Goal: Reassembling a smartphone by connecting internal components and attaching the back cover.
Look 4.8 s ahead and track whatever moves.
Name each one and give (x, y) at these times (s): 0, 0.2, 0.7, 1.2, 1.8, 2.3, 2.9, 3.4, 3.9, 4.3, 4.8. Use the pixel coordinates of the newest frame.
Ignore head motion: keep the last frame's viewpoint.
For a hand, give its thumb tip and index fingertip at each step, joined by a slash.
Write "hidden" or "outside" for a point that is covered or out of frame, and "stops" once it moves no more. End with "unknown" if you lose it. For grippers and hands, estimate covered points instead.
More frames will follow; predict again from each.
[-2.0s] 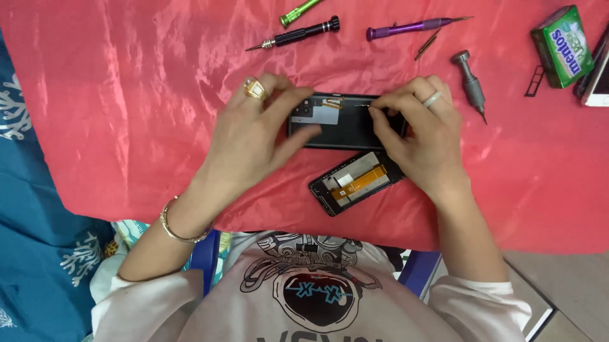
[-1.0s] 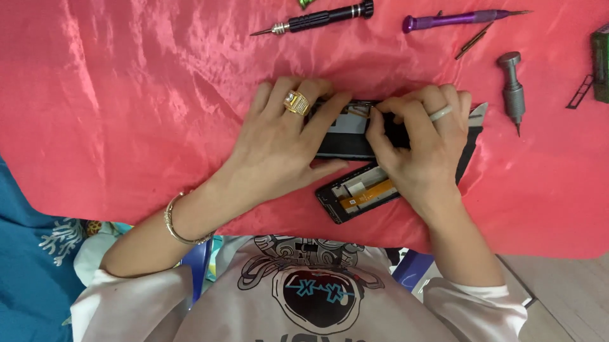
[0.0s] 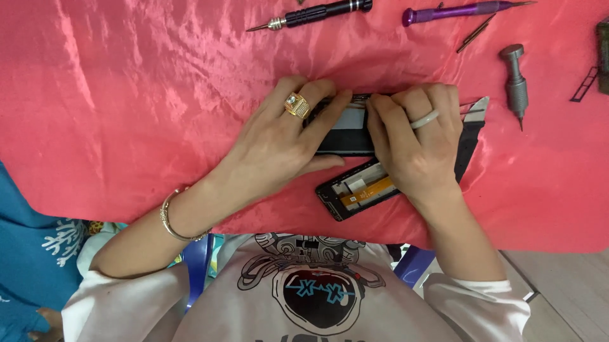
black phone back cover: (362, 125) (360, 126) (358, 124) (356, 130) (374, 152) (407, 243) outside outside outside outside outside
small orange flex cable: (357, 105) (357, 105) (357, 105) (349, 108) (359, 128) (402, 202) (445, 298) outside outside outside outside
left hand: (347, 159)/(344, 89) (347, 160)/(344, 90) (346, 157)/(339, 86) (348, 113)/(345, 89) (351, 139)/(364, 118) (396, 220)/(409, 210) (447, 331)/(474, 332) outside outside outside outside
right hand: (375, 90)/(378, 98) (374, 93)/(378, 98) (383, 89)/(374, 94) (370, 95)/(369, 96) (376, 118)/(382, 119) (420, 204)/(432, 205) (484, 302)/(507, 309) outside outside outside outside

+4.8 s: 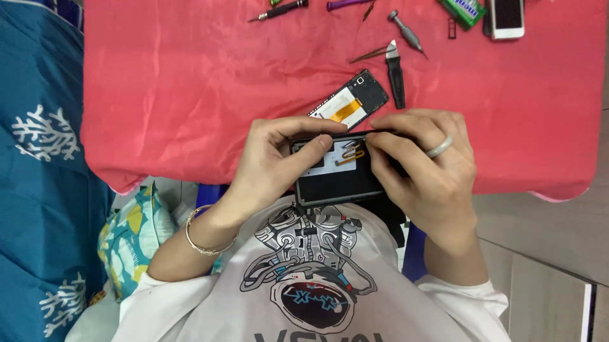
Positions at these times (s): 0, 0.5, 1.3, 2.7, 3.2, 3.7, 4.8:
black phone back cover: (362, 167) (356, 169) (351, 177) (351, 155) (340, 138) (341, 129) (324, 115)
small orange flex cable: (350, 154) (340, 157) (336, 166) (348, 165) (344, 135) (334, 143) (329, 155)
left hand: (332, 138)/(344, 127) (322, 142)/(333, 133) (318, 154)/(329, 142) (320, 153)/(330, 142) (312, 126)/(323, 120) (324, 132)/(327, 128) (294, 114)/(292, 111)
right hand: (371, 133)/(373, 137) (378, 140)/(376, 140) (375, 152)/(381, 154) (361, 148)/(362, 156) (348, 124)/(342, 132) (334, 122)/(328, 129) (330, 159)/(331, 159)

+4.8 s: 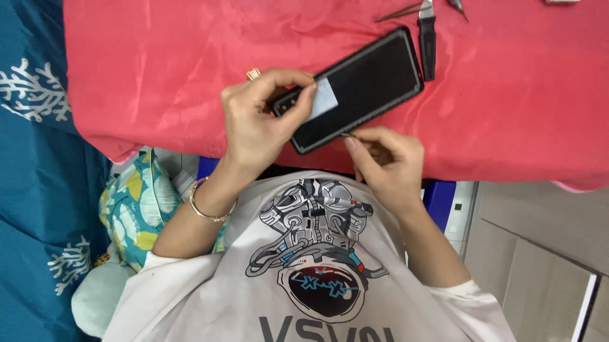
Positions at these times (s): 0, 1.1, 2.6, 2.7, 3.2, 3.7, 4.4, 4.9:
black phone back cover: (347, 90) (361, 142) (363, 150) (362, 149) (361, 146) (359, 146) stops
small orange flex cable: (346, 136) (400, 131) (405, 139) (403, 136) (402, 132) stops
left hand: (311, 86)/(309, 83) (331, 119)/(325, 119) (337, 129)/(336, 117) (336, 128)/(336, 115) (341, 122)/(337, 110) (315, 120)/(332, 105) (324, 118)/(332, 110) (321, 121)/(327, 109)
right hand: (348, 140)/(349, 140) (410, 127)/(413, 130) (414, 136)/(414, 141) (415, 135)/(417, 137) (409, 130)/(413, 135) (411, 128)/(413, 133) (412, 129)/(414, 134) (405, 128)/(409, 133)

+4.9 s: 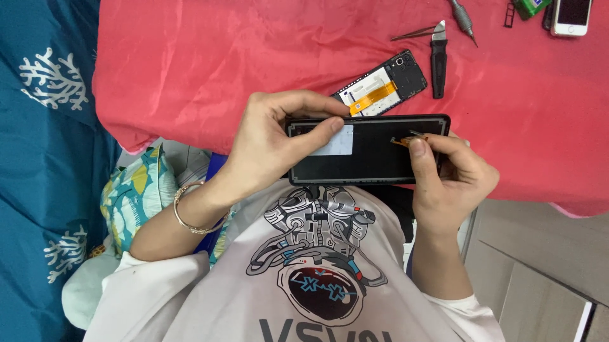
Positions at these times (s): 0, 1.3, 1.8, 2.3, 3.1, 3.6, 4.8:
black phone back cover: (367, 151) (367, 143) (373, 129) (371, 115) (366, 120) (382, 124) (376, 142)
small orange flex cable: (408, 140) (400, 136) (403, 122) (404, 107) (399, 109) (376, 118) (360, 124)
left hand: (341, 122)/(346, 112) (331, 107)/(339, 113) (336, 94)/(340, 104) (343, 87)/(342, 83) (314, 62)/(327, 60) (356, 108)/(372, 92) (345, 131)/(373, 111)
right hand: (416, 138)/(419, 143) (409, 134)/(411, 139) (409, 123)/(411, 128) (413, 108)/(413, 108) (404, 107)/(401, 109) (385, 117)/(383, 117) (376, 112)/(379, 115)

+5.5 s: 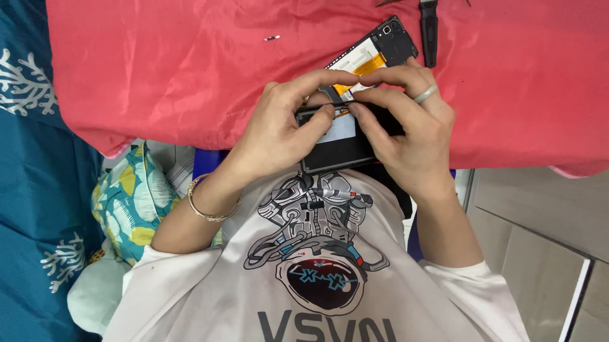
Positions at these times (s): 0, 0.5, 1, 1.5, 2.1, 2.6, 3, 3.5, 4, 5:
black phone back cover: (364, 133) (360, 136) (359, 143) (362, 160) (349, 150) (347, 159) (341, 161) (340, 172) (338, 177) (316, 128)
small orange flex cable: (342, 111) (339, 115) (338, 120) (343, 138) (333, 129) (328, 134) (329, 139) (330, 151) (328, 154) (332, 125)
left hand: (323, 113)/(358, 79) (322, 115)/(358, 84) (319, 124)/(353, 89) (327, 137)/(358, 104) (311, 122)/(340, 99) (310, 119)/(336, 107) (313, 128)/(337, 118) (309, 143)/(338, 129) (311, 144)/(338, 138) (327, 141)/(316, 117)
right hand: (355, 100)/(358, 97) (352, 104)/(354, 99) (351, 110)/(351, 107) (357, 124)/(363, 118) (347, 120)/(345, 112) (347, 125)/(344, 128) (342, 133)/(339, 129) (342, 145)/(343, 140) (342, 152)/(336, 145) (337, 124)/(343, 136)

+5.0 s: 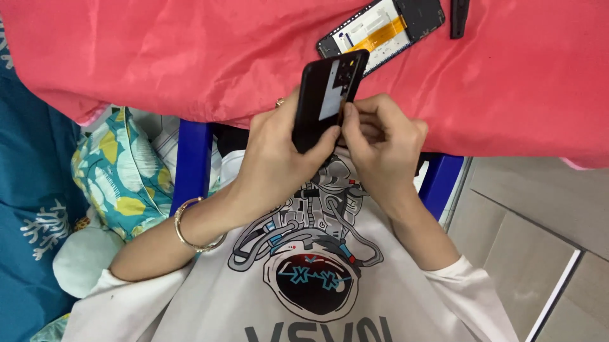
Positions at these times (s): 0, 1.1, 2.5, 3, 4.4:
black phone back cover: (324, 109) (337, 101) (276, 75) (298, 92) (275, 112)
small orange flex cable: (343, 107) hidden (291, 81) hidden (295, 98)
left hand: (336, 126)/(325, 97) (331, 108)/(331, 91) (280, 86)/(275, 77) (294, 102)/(292, 81) (278, 111)/(276, 38)
right hand: (348, 105)/(354, 121) (347, 107)/(343, 119) (307, 88)/(299, 108) (308, 91)/(313, 110) (300, 99)/(302, 118)

